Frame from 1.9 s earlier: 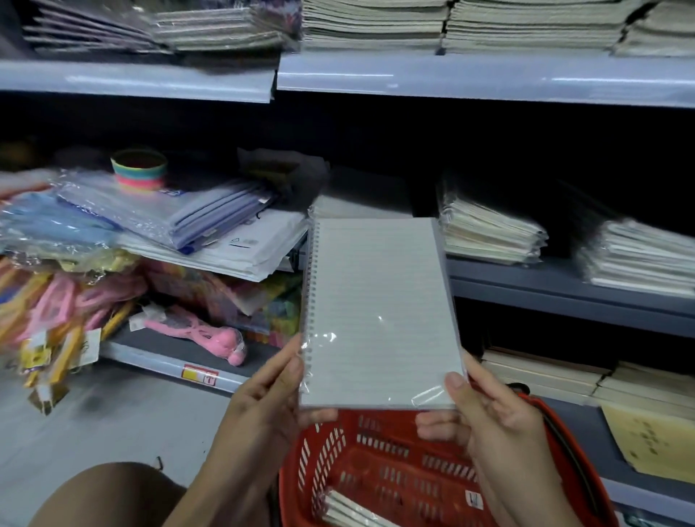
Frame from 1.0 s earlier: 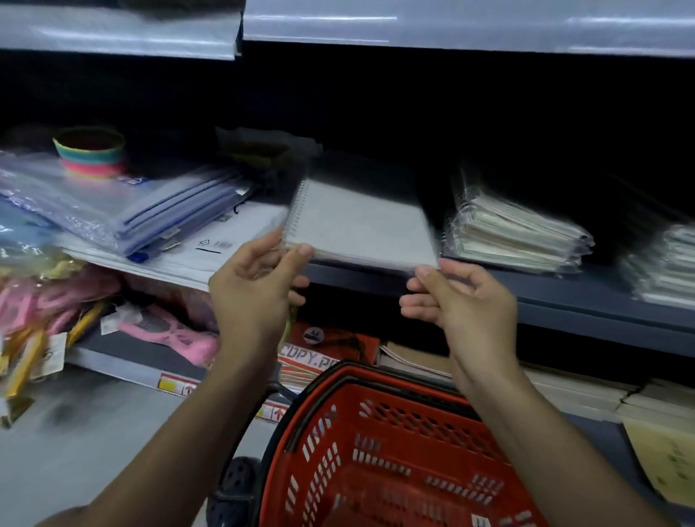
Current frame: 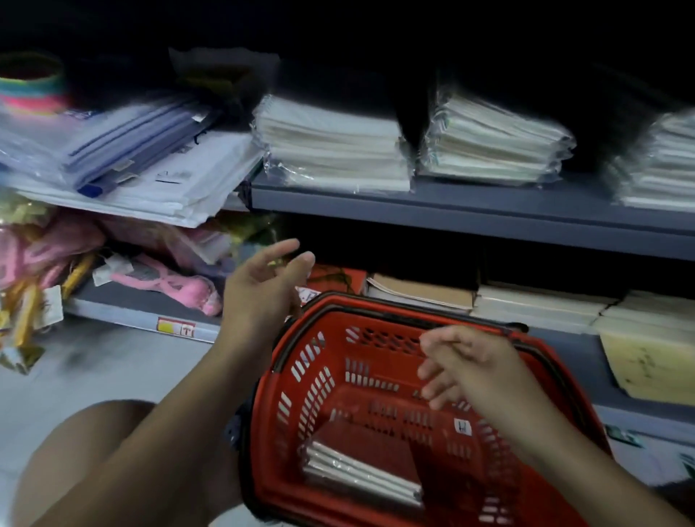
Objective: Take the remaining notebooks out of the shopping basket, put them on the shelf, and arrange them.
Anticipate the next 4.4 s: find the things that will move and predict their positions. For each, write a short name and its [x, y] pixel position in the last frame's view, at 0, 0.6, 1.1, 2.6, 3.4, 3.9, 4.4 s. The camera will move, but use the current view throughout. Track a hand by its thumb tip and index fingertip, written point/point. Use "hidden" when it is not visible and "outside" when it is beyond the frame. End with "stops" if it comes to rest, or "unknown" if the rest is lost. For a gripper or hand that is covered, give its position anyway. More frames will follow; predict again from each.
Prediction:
white spiral notebook in plastic wrap: [366, 450] [377, 448] [373, 450] [353, 333] [318, 154] [325, 109] [335, 101]
left hand: [311, 255]/[304, 242] [345, 437]/[336, 433] [332, 439]/[334, 445] [254, 419]/[261, 369] [232, 199]/[219, 171] [257, 125]/[243, 116] [264, 119]/[254, 109]
right hand: [425, 342]/[417, 348] [404, 457]/[420, 470] [398, 459]/[415, 475] [438, 456]/[437, 375] [387, 231]/[411, 204] [384, 149]/[392, 144] [411, 148]/[416, 141]

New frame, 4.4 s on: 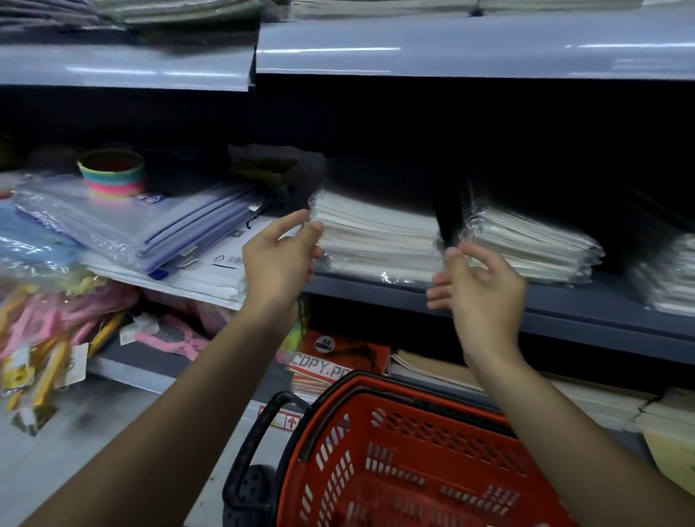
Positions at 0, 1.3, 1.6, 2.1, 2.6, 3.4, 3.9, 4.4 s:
white spiral notebook in plastic wrap: hidden outside outside outside [438, 464] [371, 226] [375, 203] [373, 190]
left hand: [321, 222]/[311, 212] [359, 521]/outside outside outside outside/[351, 515] [297, 250]/[298, 234] [317, 210]/[303, 198] [330, 234]/[319, 213]
right hand: [452, 252]/[455, 244] outside outside outside outside [433, 275]/[439, 266] [430, 241]/[442, 231] [464, 269]/[453, 270]

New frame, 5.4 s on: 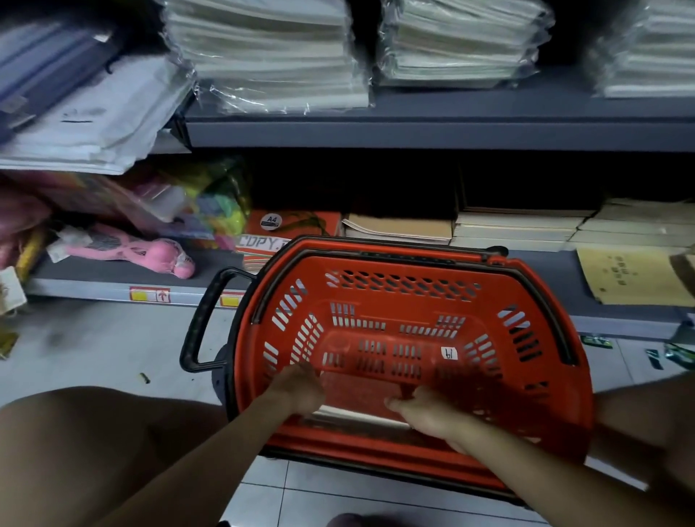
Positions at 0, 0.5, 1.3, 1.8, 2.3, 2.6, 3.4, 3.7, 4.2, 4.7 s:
white spiral notebook in plastic wrap: [358, 396] [369, 394] [340, 278] [258, 116] [201, 2] outside outside outside outside outside
white spiral notebook in plastic wrap: hidden hidden [349, 401] [349, 401] [349, 401] [349, 401] [349, 401] [349, 401] [349, 401] [365, 404]
left hand: [313, 389]/[312, 396] [333, 399]/[326, 395] [244, 370]/[258, 310] [143, 214]/[155, 171] [48, 43]/[69, 11] [64, 15]/outside outside outside [291, 270]/[294, 262] [336, 387]/[326, 383]
right hand: [385, 392]/[404, 399] [407, 397]/[410, 387] [465, 336]/[461, 285] [381, 198]/[384, 136] [325, 54]/[308, 17] [324, 38]/[322, 12] outside outside [397, 297]/[401, 320] [391, 403]/[395, 399]

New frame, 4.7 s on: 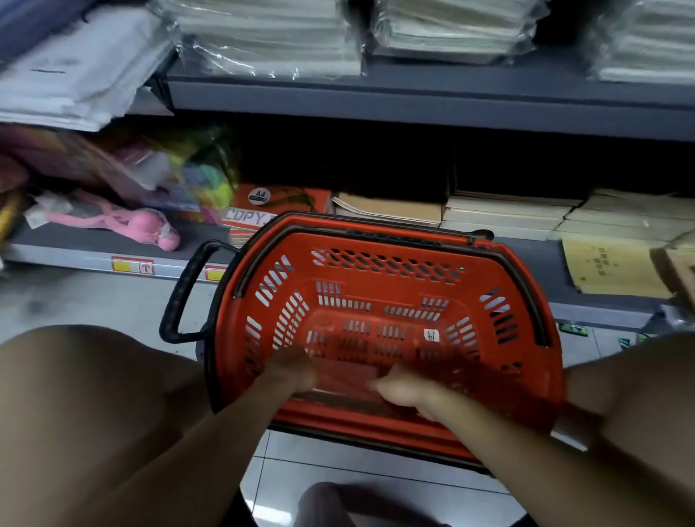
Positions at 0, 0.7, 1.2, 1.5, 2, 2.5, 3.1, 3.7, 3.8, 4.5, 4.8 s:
white spiral notebook in plastic wrap: [345, 379] [345, 342] [308, 257] [234, 150] outside outside outside outside outside hidden hidden
white spiral notebook in plastic wrap: hidden [328, 381] [328, 381] [328, 381] [328, 381] [328, 381] [328, 381] [328, 381] [328, 381] [342, 384] [352, 354]
left hand: [318, 363]/[309, 359] [303, 342]/[305, 332] [190, 274]/[223, 232] [87, 216]/[102, 148] outside outside outside [199, 8]/outside [236, 80]/[217, 67] [311, 368]/[310, 369] [306, 357]/[310, 350]
right hand: [370, 379]/[375, 376] [388, 371]/[380, 352] [406, 345]/[397, 270] [368, 259]/[373, 174] outside outside outside [375, 102]/[378, 82] [384, 162]/[382, 150] [367, 386]/[373, 380] [386, 363]/[387, 354]

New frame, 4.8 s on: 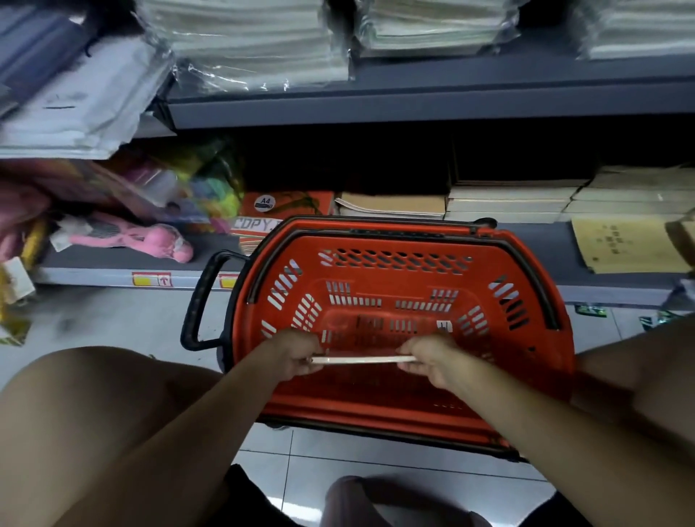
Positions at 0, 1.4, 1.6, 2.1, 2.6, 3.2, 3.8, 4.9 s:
white spiral notebook in plastic wrap: [364, 350] outside outside outside outside outside stops
left hand: [320, 356]/[323, 349] outside outside outside outside [218, 23]/outside outside [194, 2]/outside
right hand: [398, 356]/[399, 348] [285, 3]/outside outside [255, 32]/outside outside [248, 35]/outside [242, 4]/outside outside

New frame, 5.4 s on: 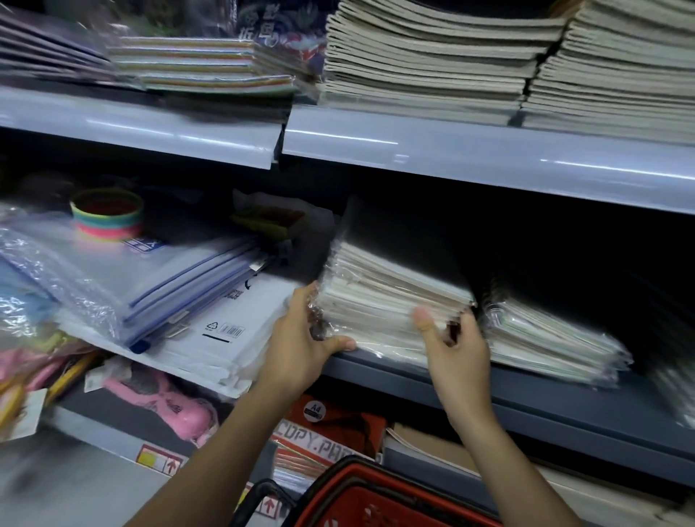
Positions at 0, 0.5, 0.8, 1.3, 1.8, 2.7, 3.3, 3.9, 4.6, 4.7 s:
left hand: [357, 345]/[326, 288] [344, 314]/[330, 292] [353, 303]/[330, 276] [364, 338]/[339, 298] [344, 261]/[343, 246] [536, 362]/[494, 307] [536, 356]/[512, 332] [533, 357]/[504, 321] [526, 356]/[494, 303] [526, 358]/[493, 303]
right hand: [414, 309]/[432, 327] [396, 360]/[444, 316] [392, 355]/[443, 323] [406, 355]/[444, 324] [461, 293]/[463, 282] [575, 361]/[581, 347] [575, 378]/[611, 367] [580, 375]/[606, 350] [601, 354]/[600, 343] [605, 354]/[605, 343]

